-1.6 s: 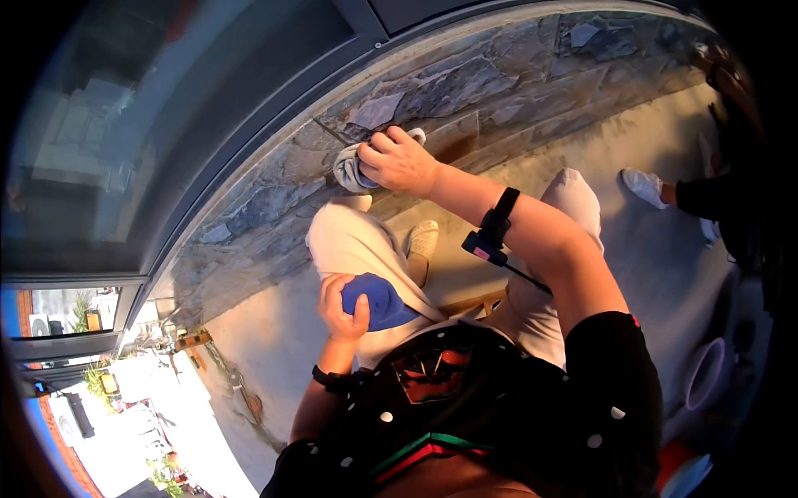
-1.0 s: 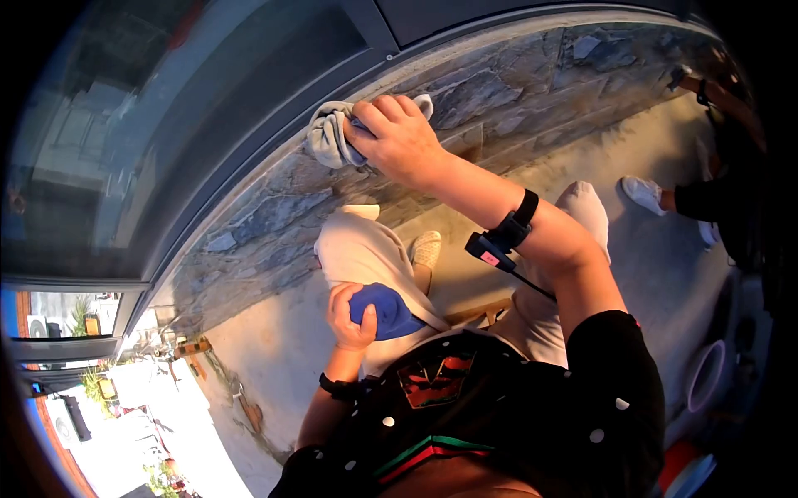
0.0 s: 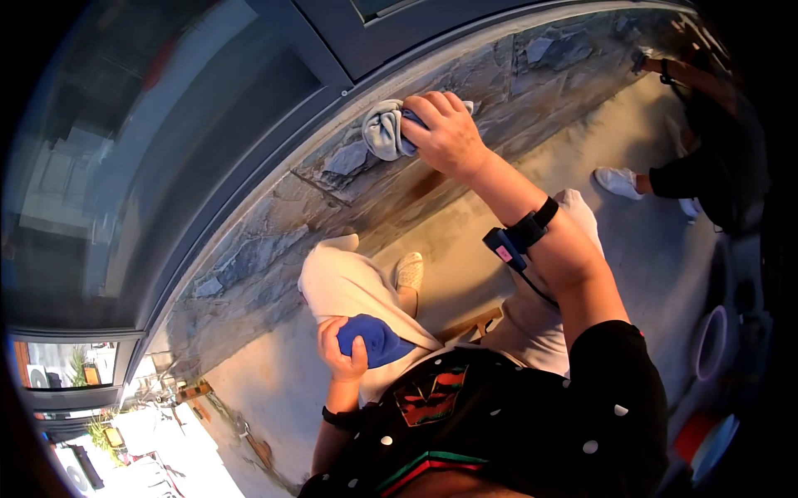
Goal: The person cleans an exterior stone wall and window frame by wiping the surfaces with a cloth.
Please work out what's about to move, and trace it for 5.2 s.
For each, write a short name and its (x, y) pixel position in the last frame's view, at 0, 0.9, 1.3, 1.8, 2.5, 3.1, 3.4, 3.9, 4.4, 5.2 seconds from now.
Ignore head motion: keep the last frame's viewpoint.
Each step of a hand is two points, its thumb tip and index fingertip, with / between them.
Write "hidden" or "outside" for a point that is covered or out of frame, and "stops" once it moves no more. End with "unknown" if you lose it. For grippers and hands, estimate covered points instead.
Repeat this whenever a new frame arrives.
light grey cloth: (389, 129) (480, 57) (423, 128) (514, 48) (517, 53) (461, 123) (520, 54) (485, 126) (515, 60) (390, 55)
blue cloth: (372, 341) (374, 337) (385, 339) (381, 335) (381, 335) (387, 338) (384, 336) (389, 333) (384, 333) (376, 338)
left hand: (361, 335)/(344, 319) (360, 333)/(343, 317) (372, 332)/(354, 316) (367, 328)/(350, 313) (368, 327)/(350, 312) (374, 326)/(357, 312) (371, 326)/(355, 311) (375, 325)/(359, 310) (371, 324)/(354, 309) (363, 331)/(346, 316)
right hand: (413, 132)/(399, 119) (472, 80)/(481, 66) (445, 148)/(440, 127) (507, 65)/(516, 54) (521, 70)/(530, 54) (468, 137)/(472, 122) (518, 71)/(529, 55) (484, 136)/(491, 123) (508, 73)/(519, 59) (393, 88)/(397, 62)

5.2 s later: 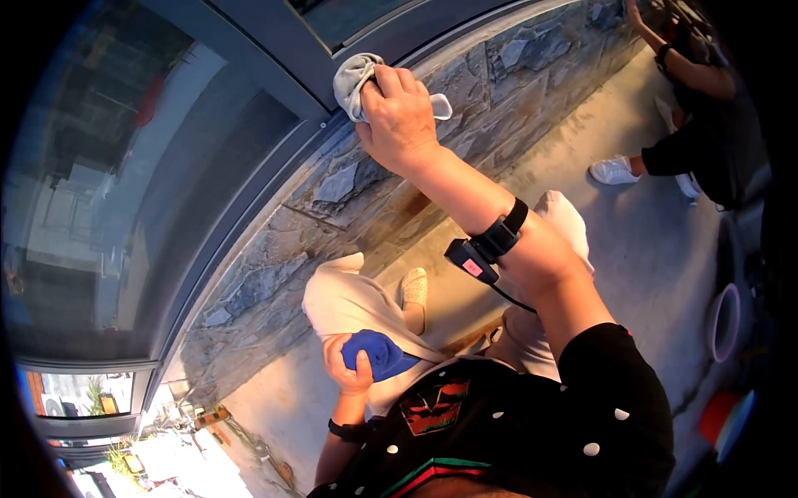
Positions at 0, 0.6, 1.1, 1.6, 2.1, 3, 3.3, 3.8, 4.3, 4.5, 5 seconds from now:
light grey cloth: (359, 85) (432, 15) (420, 4) (333, 101) (301, 68) (207, 48) (308, 125) (171, 5) (358, 115) (304, 129) (400, 64)
blue cloth: (378, 355) (378, 354) (382, 355) (374, 358) (373, 359) (368, 362) (364, 368) (364, 370) (368, 371) (368, 367) (366, 364)
left hand: (365, 349)/(348, 336) (366, 350)/(349, 336) (370, 349)/(353, 337) (362, 354)/(346, 341) (359, 355)/(343, 341) (356, 355)/(341, 342) stops
right hand: (366, 116)/(366, 90) (431, 39)/(429, 14) (412, 27)/outside (357, 118)/(340, 101) (339, 83)/(314, 60) (252, 53)/(208, 44) (342, 138)/(311, 126) outside (400, 134)/(365, 110) (350, 147)/(313, 115) (422, 86)/(409, 62)

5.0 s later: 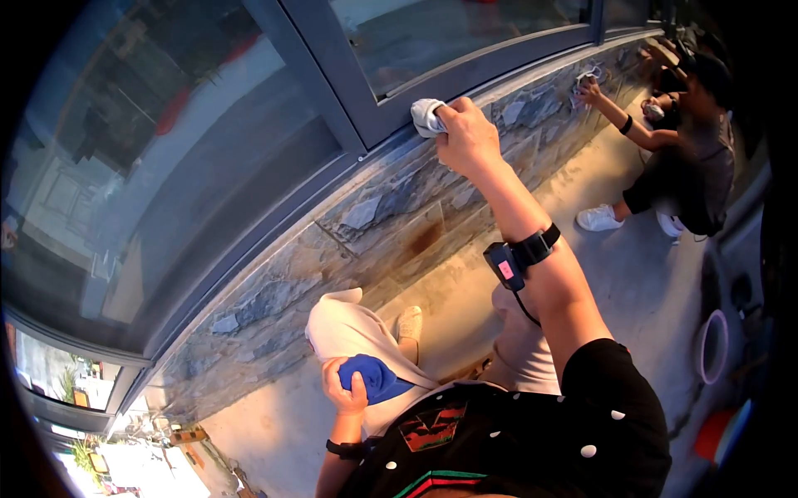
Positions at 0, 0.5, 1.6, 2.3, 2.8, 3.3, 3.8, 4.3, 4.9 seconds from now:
light grey cloth: (428, 117) (453, 91) (471, 107) (475, 111) (406, 149) (468, 107) (403, 202) (344, 356) (311, 361)
blue cloth: (372, 377) (382, 369) (382, 369) (387, 366) (382, 369) (378, 372) (391, 369) (414, 386) (404, 352)
left hand: (359, 370)/(344, 358) (369, 363)/(354, 351) (371, 361)/(354, 349) (374, 358)/(358, 347) unknown
right hand: (443, 136)/(435, 116) (465, 110)/(462, 91) (471, 97)/(474, 95) (476, 102)/(481, 98) (418, 151)/(412, 136) (468, 119)/(471, 100) (399, 187)/(386, 177) (358, 382)/(330, 334) (414, 352)/(392, 331)

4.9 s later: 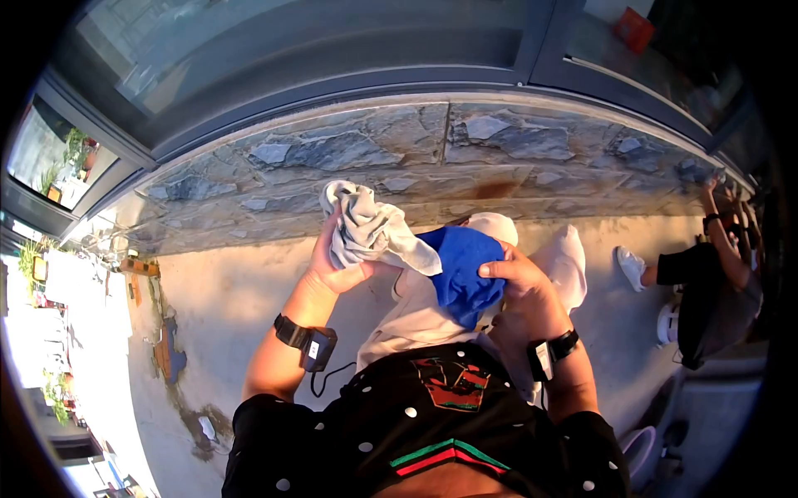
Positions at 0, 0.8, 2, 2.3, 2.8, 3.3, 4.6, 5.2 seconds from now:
light grey cloth: (370, 229) (313, 106) (290, 105) (255, 123) (497, 95) (472, 97) (437, 101) (434, 103)
left hand: (333, 201)/(381, 203) (319, 122)/(305, 106) (282, 124)/(281, 100) (271, 127)/(247, 125) (489, 116)/(500, 89) (458, 104)/(459, 88) (440, 115)/(429, 94) (422, 114)/(417, 100)
right hand: (481, 274)/(459, 245) (475, 250)/(454, 235) (473, 267)/(458, 245) (476, 277)/(462, 253) (475, 267)/(463, 246) stops

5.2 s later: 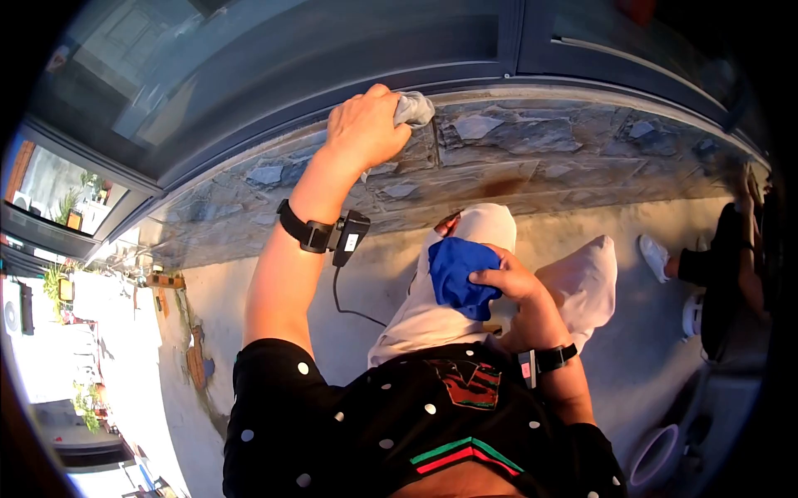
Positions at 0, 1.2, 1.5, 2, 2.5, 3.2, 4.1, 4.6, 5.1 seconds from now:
light grey cloth: (413, 110) (308, 136) (276, 146) (296, 136) (334, 136) (416, 113) (319, 146) (373, 161) (269, 202)
left hand: (400, 124)/(396, 109) (315, 150)/(304, 131) (273, 148)/(257, 130) (305, 148)/(290, 132) (337, 150)/(320, 124) (418, 131)/(405, 106) (327, 150)/(303, 141) (368, 171)/(368, 156) (261, 193)/(251, 200)

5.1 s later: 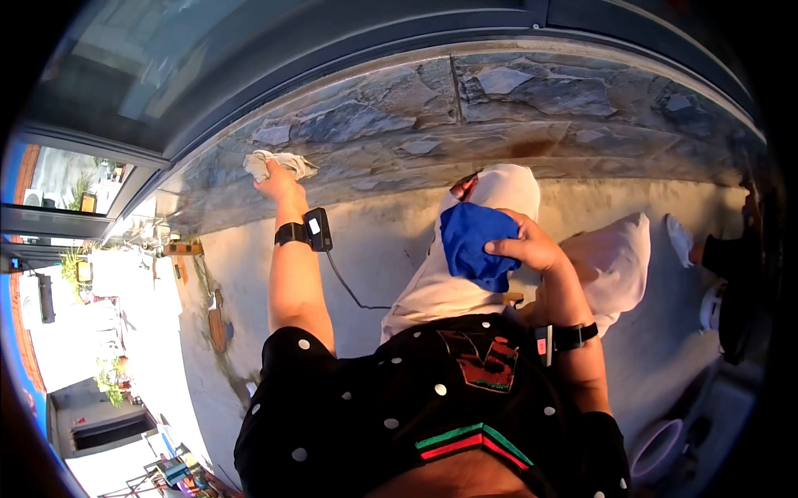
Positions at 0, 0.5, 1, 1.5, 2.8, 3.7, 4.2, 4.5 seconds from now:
light grey cloth: (279, 163) (436, 136) (320, 158) (345, 106) (339, 139) (292, 181) (410, 154) (362, 167)
left hand: (270, 155)/(260, 162) (436, 141)/(421, 127) (321, 154)/(303, 152) (350, 107)/(327, 101) (341, 136)/(315, 139) (283, 173)/(274, 185) (403, 144)/(398, 144) (359, 164)/(350, 160)

